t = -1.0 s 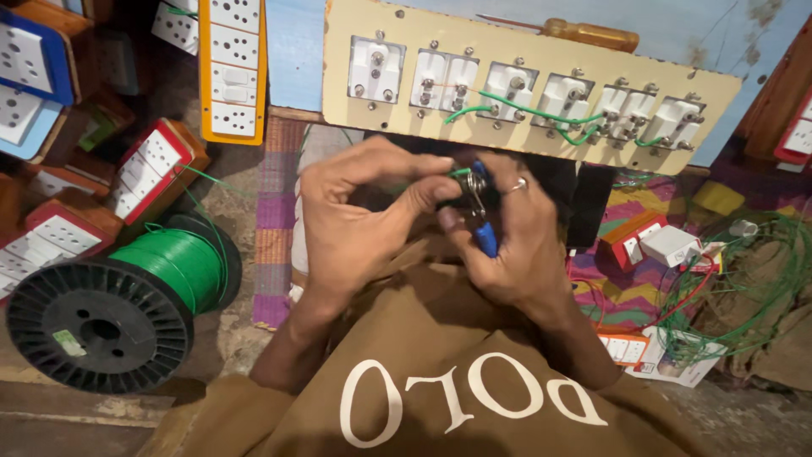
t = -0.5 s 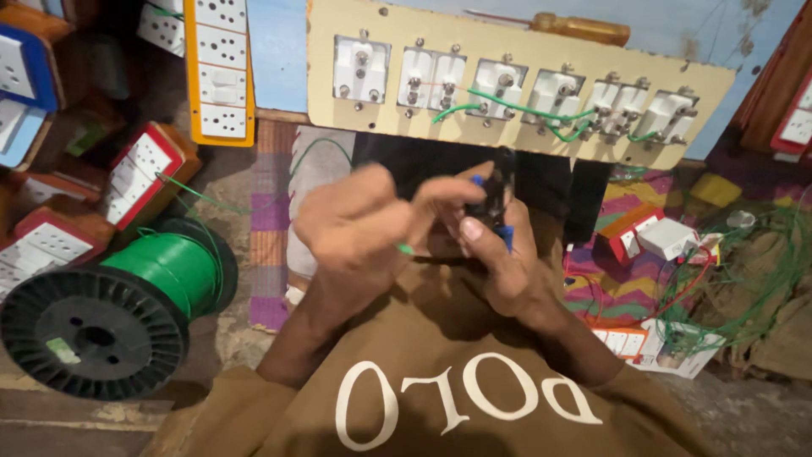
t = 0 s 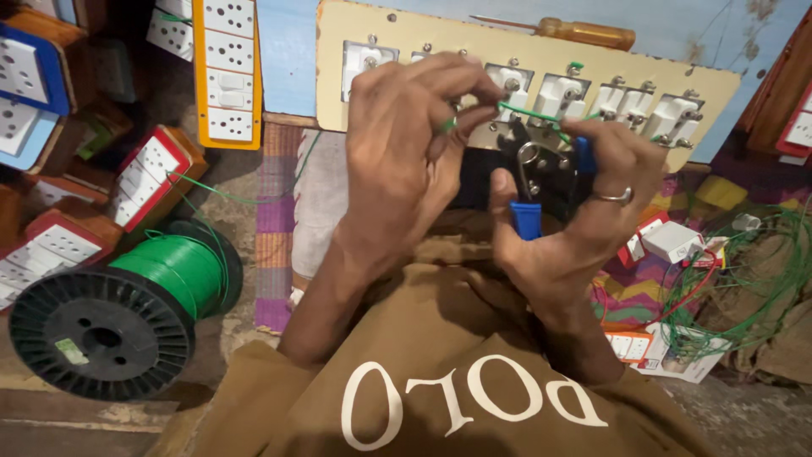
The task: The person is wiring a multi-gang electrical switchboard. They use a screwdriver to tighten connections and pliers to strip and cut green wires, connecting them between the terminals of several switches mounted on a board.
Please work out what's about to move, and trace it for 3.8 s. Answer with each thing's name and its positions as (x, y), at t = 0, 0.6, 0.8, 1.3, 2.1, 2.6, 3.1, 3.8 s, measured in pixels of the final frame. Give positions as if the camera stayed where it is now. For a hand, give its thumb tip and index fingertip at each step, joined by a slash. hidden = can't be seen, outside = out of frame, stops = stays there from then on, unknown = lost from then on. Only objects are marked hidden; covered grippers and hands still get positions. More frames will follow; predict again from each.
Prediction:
blue-handled wire stripper pliers: (539, 168) (550, 140) (558, 141) (702, 169) hidden hidden hidden hidden
amber-handled screwdriver: (565, 30) (565, 30) (565, 30) (565, 30) (750, 14) (523, 158) (499, 176) (520, 161)
long green spool wire: (302, 165) (301, 170) (297, 171) (300, 177) stops
left hand: (482, 108)/(466, 105) (498, 130)/(479, 90) (540, 123)/(481, 109) (587, 135)/(492, 100) (477, 92)/(416, 104) (442, 86)/(420, 93) (445, 88)/(407, 117) (436, 85)/(404, 115)
right hand: (499, 167)/(571, 135) (540, 155)/(566, 94) (532, 158)/(570, 87) (608, 180)/(706, 84) (727, 25)/(732, 16) (481, 113)/(491, 88) (474, 116)/(488, 135) (466, 165)/(515, 83)

